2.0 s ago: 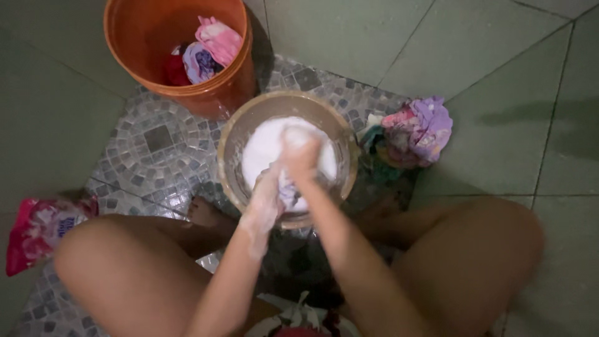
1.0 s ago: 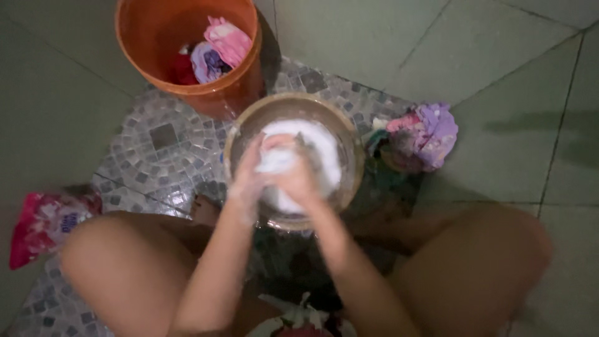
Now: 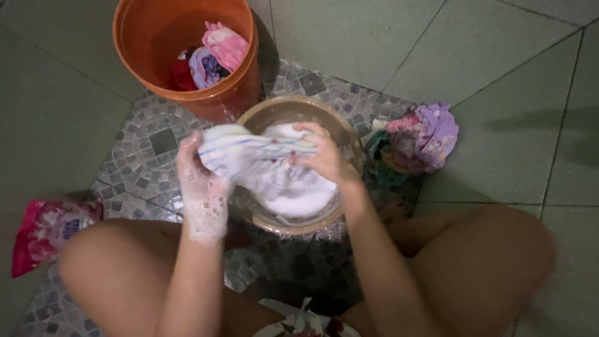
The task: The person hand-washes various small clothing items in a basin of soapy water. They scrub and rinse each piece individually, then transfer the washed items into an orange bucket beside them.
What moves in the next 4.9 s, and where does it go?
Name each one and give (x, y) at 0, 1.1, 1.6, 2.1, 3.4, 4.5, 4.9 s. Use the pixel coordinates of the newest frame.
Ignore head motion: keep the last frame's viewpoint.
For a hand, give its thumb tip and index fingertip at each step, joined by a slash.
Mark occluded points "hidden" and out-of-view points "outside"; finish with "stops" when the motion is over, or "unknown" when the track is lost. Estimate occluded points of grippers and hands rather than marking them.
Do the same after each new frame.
white garment with blue stripes: (255, 157) (285, 167) (249, 146) (288, 150) (293, 173) (295, 176) (265, 133)
left hand: (212, 140)/(220, 132) (285, 157)/(290, 160) (207, 120)/(236, 113) (276, 143)/(289, 135) (274, 153)/(288, 157) (298, 179)/(301, 180) (221, 134)/(235, 121)
right hand: (284, 162)/(287, 132) (283, 157)/(284, 130) (292, 171)/(299, 145) (279, 142)/(292, 134) (293, 130)/(303, 135) (312, 182)/(309, 166) (315, 158)/(313, 137)

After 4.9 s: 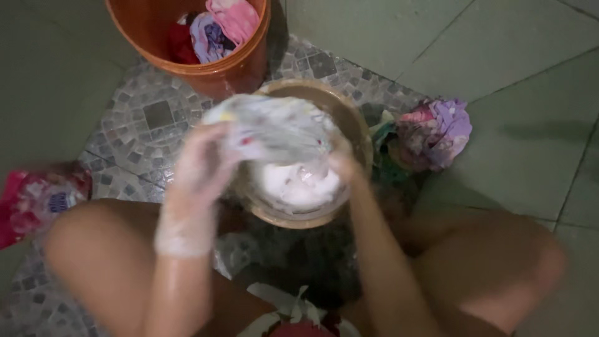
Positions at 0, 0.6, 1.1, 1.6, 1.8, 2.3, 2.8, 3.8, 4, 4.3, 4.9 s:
white garment with blue stripes: (271, 129) (295, 100) (308, 125) (307, 146) (308, 136) (310, 154) (300, 160) (174, 53) stops
yellow garment: hidden hidden hidden hidden hidden hidden hidden hidden (285, 179) (298, 169) (311, 137)
left hand: (231, 137)/(245, 123) (300, 135)/(292, 114) (305, 137)/(286, 108) (284, 128)/(284, 123) (306, 134)/(302, 130) (344, 208)/(357, 205) (321, 204)/(328, 197) (294, 204)/(292, 196) (281, 187)/(283, 172) (294, 173)/(293, 161) (291, 154)/(287, 130)
right hand: (321, 158)/(321, 137) (320, 117)/(311, 71) (349, 119)/(320, 105) (322, 122)/(318, 113) (320, 116)/(305, 108) (276, 134)/(277, 141) (272, 111)/(278, 136) (287, 198)/(293, 198) (279, 190)/(281, 188) (317, 163)/(311, 156) (321, 128)/(311, 119)

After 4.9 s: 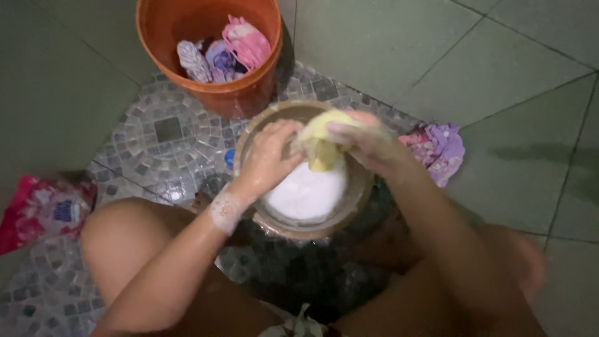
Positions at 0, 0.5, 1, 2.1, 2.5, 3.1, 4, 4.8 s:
yellow garment: (324, 139) (312, 154) (283, 171) (315, 145) (309, 166) (314, 163) (313, 195) (309, 161)
left hand: (305, 154)/(303, 132) (273, 138)/(265, 120) (275, 131)/(301, 136) (302, 150)/(303, 164) (301, 169)/(301, 176) (303, 155)/(308, 160) (306, 181)/(311, 178) (316, 159)/(321, 151)
right hand: (334, 130)/(323, 123) (327, 147)/(321, 138) (310, 221)/(308, 200) (306, 141)/(309, 146) (315, 130)/(313, 133) (327, 121)/(324, 137) (312, 192)/(316, 186) (311, 177)/(307, 140)

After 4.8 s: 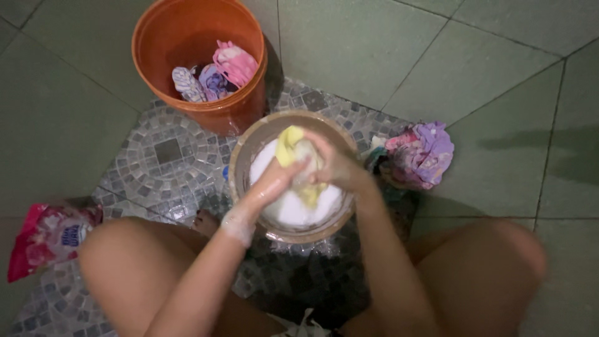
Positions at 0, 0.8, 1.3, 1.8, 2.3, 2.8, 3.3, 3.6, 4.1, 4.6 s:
yellow garment: (299, 161) (299, 174) (282, 161) (311, 185) (287, 160) (286, 168) (291, 164) (268, 174) (296, 176) (273, 137)
left hand: (305, 158)/(310, 150) (297, 157)/(302, 157) (247, 147)/(259, 141) (292, 155)/(306, 157) (263, 146)/(272, 145) (278, 156)/(291, 154) (267, 146)/(277, 145) (234, 155)/(249, 146) (286, 155)/(295, 157) (259, 145)/(262, 131)
right hand: (303, 176)/(297, 141) (299, 143)/(306, 155) (300, 170)/(300, 165) (292, 153)/(299, 137) (292, 185)/(297, 162) (267, 158)/(270, 163) (293, 174)/(291, 153) (259, 189)/(261, 171) (299, 145)/(306, 158) (288, 172)/(289, 156)

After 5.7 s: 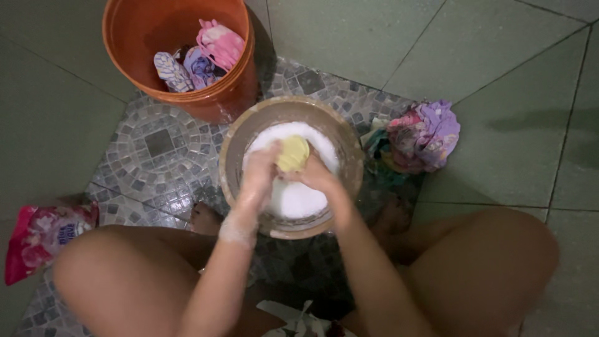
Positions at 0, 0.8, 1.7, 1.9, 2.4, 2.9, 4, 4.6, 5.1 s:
yellow garment: (293, 154) (290, 163) (281, 167) (292, 163) (286, 157) (295, 167) (292, 123) (295, 158) (246, 97)
left hand: (269, 142)/(280, 147) (279, 144)/(289, 150) (273, 151)/(288, 142) (284, 145)/(297, 149) (283, 187)/(270, 186) (279, 160)/(284, 159) (316, 156)/(315, 129) (305, 165)/(303, 169) (300, 184)/(272, 161)
right hand: (284, 177)/(291, 144) (303, 135)/(309, 133) (264, 158)/(275, 161) (285, 129)/(295, 143) (304, 175)/(308, 170) (293, 184)/(295, 154) (261, 118)/(265, 94) (284, 127)/(282, 140) (251, 47)/(254, 44)

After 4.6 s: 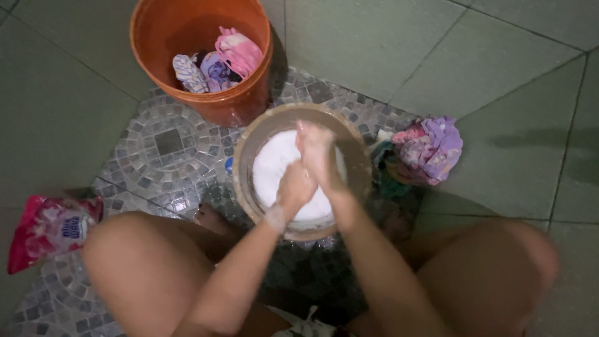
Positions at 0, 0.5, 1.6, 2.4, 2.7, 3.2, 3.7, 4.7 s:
yellow garment: (307, 159) (268, 96) (212, 56) stops
pink and orange patterned garment: hidden hidden (308, 187) (306, 152) (311, 164) (287, 166) (304, 163) (321, 158)
left hand: (317, 166)/(314, 170) (310, 184)/(284, 161) (302, 194)/(301, 177) (272, 153)/(272, 145) (293, 166)/(289, 170) (297, 165)/(294, 137) (297, 165)/(301, 159) (282, 154)/(293, 152)
right hand: (300, 128)/(297, 140) (279, 50)/(282, 48) (301, 189)/(299, 180) (330, 143)/(330, 139) (321, 151)/(320, 145) (302, 175)/(305, 173) (329, 142)/(324, 142) (368, 129)/(365, 132)

